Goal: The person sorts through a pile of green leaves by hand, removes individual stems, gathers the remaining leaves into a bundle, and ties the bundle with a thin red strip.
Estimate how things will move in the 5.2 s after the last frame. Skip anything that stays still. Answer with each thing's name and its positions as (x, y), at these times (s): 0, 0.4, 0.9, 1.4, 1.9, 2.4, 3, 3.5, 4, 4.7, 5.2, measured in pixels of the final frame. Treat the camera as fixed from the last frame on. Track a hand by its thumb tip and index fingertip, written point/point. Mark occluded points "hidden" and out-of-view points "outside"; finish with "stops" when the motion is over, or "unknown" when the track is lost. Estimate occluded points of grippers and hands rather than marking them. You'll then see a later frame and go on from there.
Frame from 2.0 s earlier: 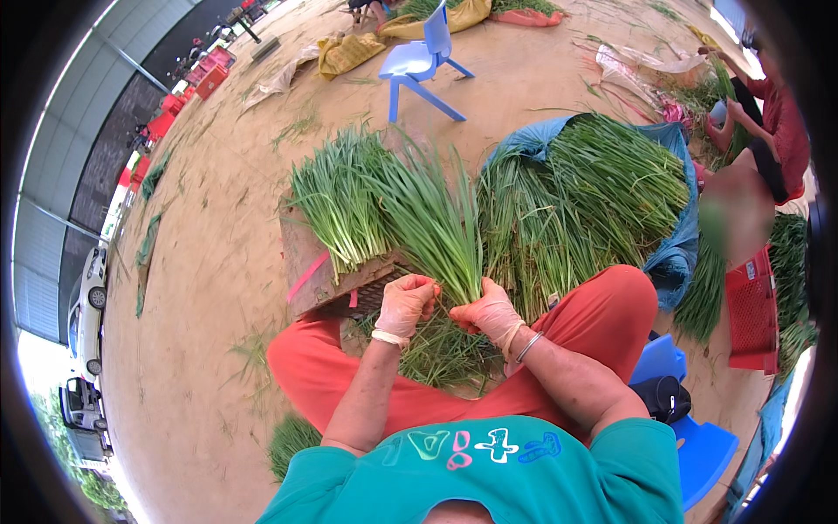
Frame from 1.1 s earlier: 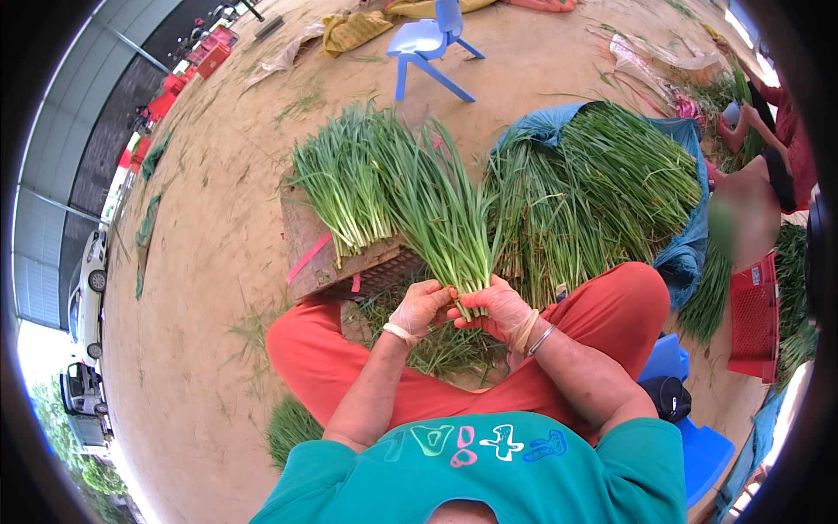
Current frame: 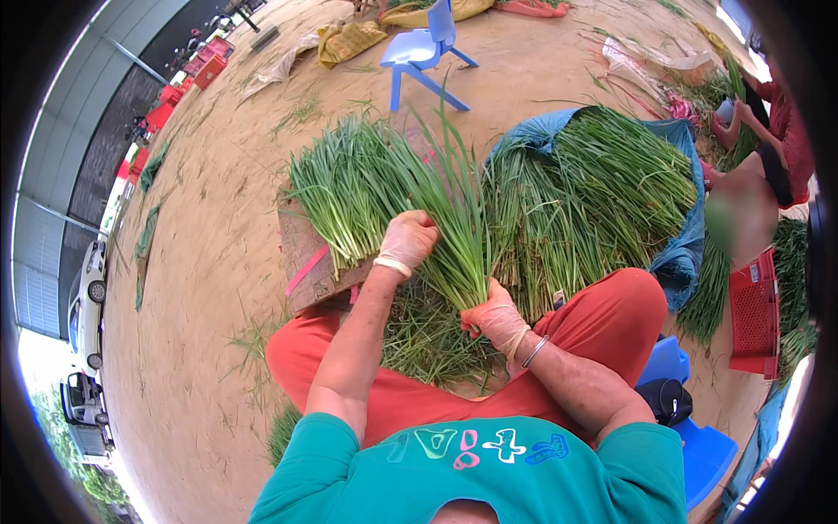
bunch of long green leaves: (456, 242) (452, 240) (454, 236) (461, 231) (455, 227) (459, 235) (466, 234) (460, 232) (467, 226) (456, 234) (461, 238)
left hand: (438, 231)/(429, 233) (393, 336)/(388, 313) (445, 278)/(439, 293) (432, 336)/(429, 336) (439, 262)/(442, 264) (418, 267)/(414, 274) (417, 215)/(411, 213) (410, 347)/(404, 350) (391, 357)/(385, 350) (360, 201)/(365, 203) (426, 240)/(415, 235)
right hand: (461, 315)/(466, 286) (459, 314)/(466, 288) (461, 311)/(467, 288) (464, 298)/(467, 275) (468, 301)/(470, 278) (470, 302)/(464, 279) (473, 302)/(473, 279) (465, 305)/(463, 277) (480, 297)/(476, 272) (470, 314)/(464, 281) (468, 319)/(467, 282)

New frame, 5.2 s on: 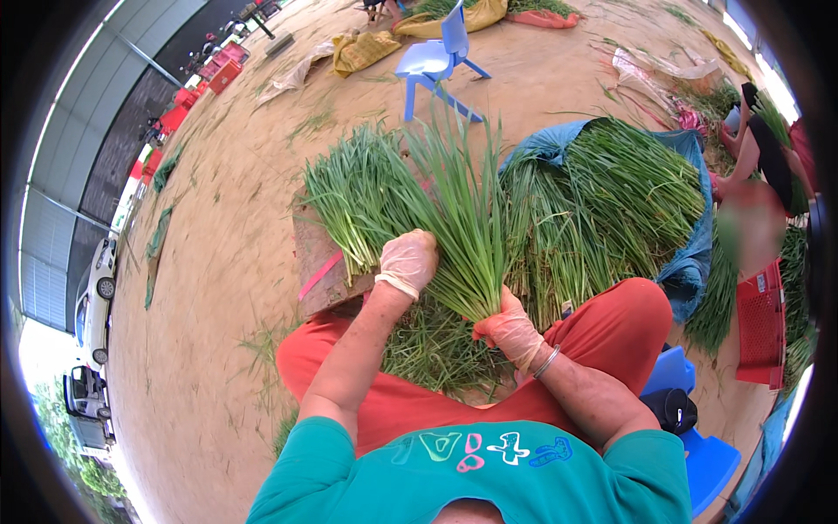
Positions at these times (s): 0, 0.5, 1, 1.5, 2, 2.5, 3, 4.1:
left hand: (435, 250)/(424, 245) (401, 299)/(397, 289) (437, 278)/(438, 283) (448, 289)/(463, 285) (446, 283)/(453, 302) (437, 277)/(438, 285) (470, 333)/(471, 329) (440, 278)/(431, 266)
right hand: (476, 327)/(475, 292) (474, 321)/(475, 288) (473, 322)/(477, 290) (464, 324)/(457, 308) (467, 325)/(465, 313) (468, 322)/(465, 306) (473, 308)/(465, 311) (465, 322)/(467, 295)

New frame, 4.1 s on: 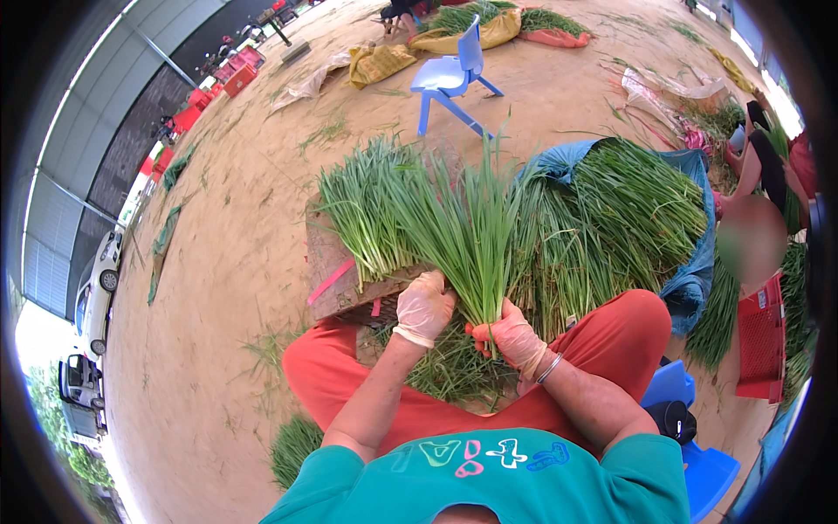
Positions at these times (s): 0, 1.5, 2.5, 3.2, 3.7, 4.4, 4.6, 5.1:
bunch of long green leaves: (473, 249) (467, 254) (472, 261) (481, 247) (485, 247) (465, 258) (475, 254) (494, 214)
left hand: (448, 288)/(440, 276) (449, 290)/(443, 290) (425, 215)/(412, 214) (358, 177)/(351, 181) (411, 312)/(406, 301) (399, 210)/(402, 216) (364, 215)/(371, 218) (463, 312)/(466, 304)
right hand: (473, 331)/(475, 305) (472, 331)/(466, 312) (474, 341)/(480, 323) (480, 331)/(487, 311) (485, 325)/(496, 304) (477, 333)/(484, 313) (482, 330)/(489, 311) (491, 306)/(503, 281)

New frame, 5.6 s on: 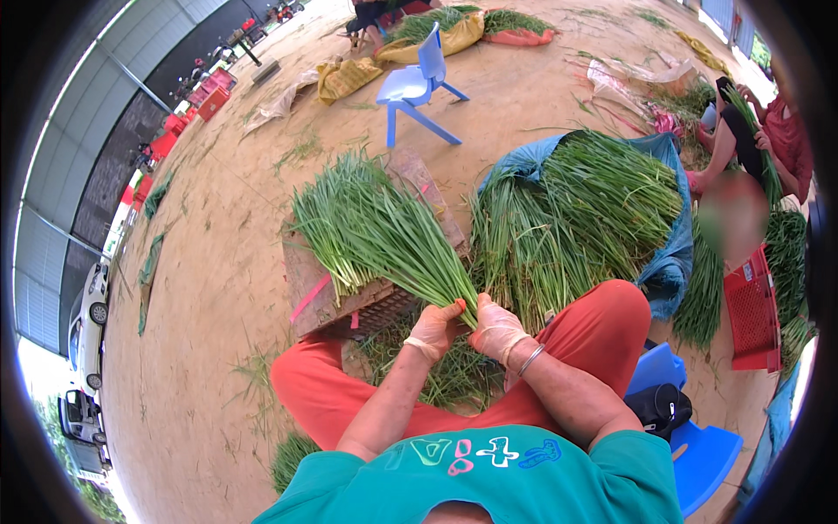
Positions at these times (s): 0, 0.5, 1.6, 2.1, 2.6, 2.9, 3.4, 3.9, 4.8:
bunch of long green leaves: (419, 252) (422, 264) (426, 262) (431, 261) (431, 256) (444, 249) (446, 251) (453, 250) (425, 259)
left hand: (464, 300)/(470, 291) (440, 308)/(446, 298) (428, 303)/(444, 296) (433, 313)/(430, 304) (432, 306)/(432, 315) (435, 335)/(432, 335) (422, 314)/(419, 310) (434, 333)/(435, 333) (449, 306)/(449, 296)
right hand: (469, 336)/(482, 306) (455, 340)/(459, 318) (447, 339)/(440, 317) (452, 334)/(444, 312) (451, 337)/(445, 311) (457, 319)/(451, 300) (456, 332)/(453, 301) (461, 320)/(461, 301) (451, 350)/(459, 320)

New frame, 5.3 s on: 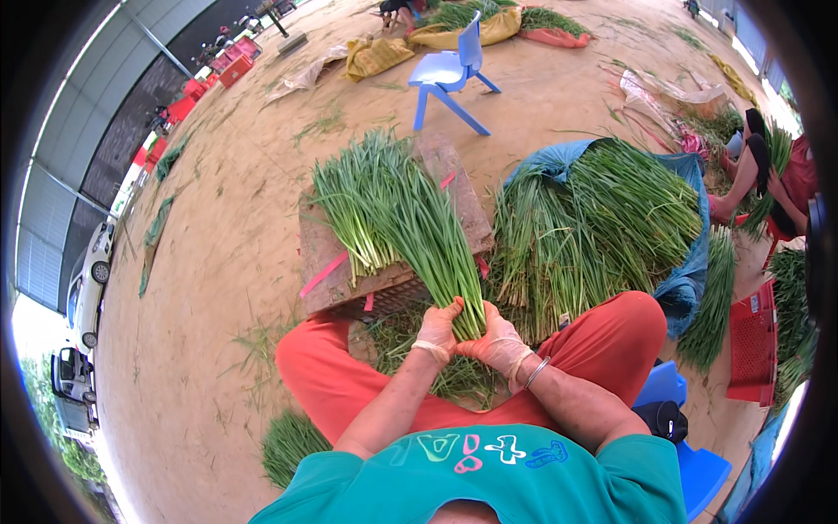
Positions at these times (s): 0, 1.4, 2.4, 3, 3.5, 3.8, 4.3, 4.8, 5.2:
bunch of long green leaves: (439, 252) (449, 254) (442, 247) (448, 253) (451, 242) (458, 252) (458, 257) (450, 248) (457, 252)
left hand: (458, 296)/(466, 291) (421, 263)/(409, 251) (453, 266)/(442, 258) (423, 260)/(423, 265) (482, 308)/(468, 287) (464, 308)/(463, 293) (460, 307)/(460, 301) (471, 305)/(473, 287) (457, 337)/(449, 337)
right hand: (459, 346)/(477, 302) (469, 340)/(471, 317) (480, 329)/(480, 310) (466, 342)/(466, 316) (472, 331)/(477, 307) (461, 335)/(463, 309) (464, 338)/(462, 309) (477, 337)/(477, 310) (473, 338)/(473, 310)

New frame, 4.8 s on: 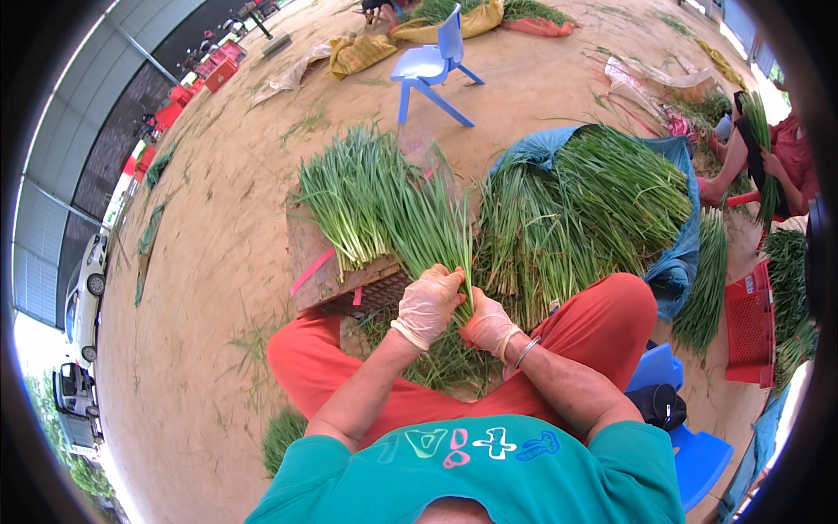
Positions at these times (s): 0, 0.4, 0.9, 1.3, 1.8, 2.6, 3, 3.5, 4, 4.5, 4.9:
bunch of long green leaves: (435, 238) (442, 243) (432, 237) (430, 232) (430, 244) (425, 248) (418, 240) (431, 256) (431, 238) (484, 184) (432, 61)
left hand: (458, 294)/(458, 277) (446, 328)/(438, 327) (442, 270)/(433, 260) (443, 268)/(434, 263) (417, 293)/(416, 290) (393, 324)/(390, 319) (422, 268)/(415, 269) (448, 320)/(444, 305) (462, 316)/(451, 300) (488, 305)/(448, 245) (405, 153)/(426, 143)
right hand: (466, 327)/(466, 300) (462, 327)/(461, 300) (475, 317)/(473, 279) (480, 317)/(473, 279) (478, 317)/(473, 282) (478, 319)/(473, 282) (480, 319)/(474, 282) (453, 347)/(453, 321) (442, 324)/(447, 318) (446, 251)/(453, 226) (402, 166)/(409, 127)

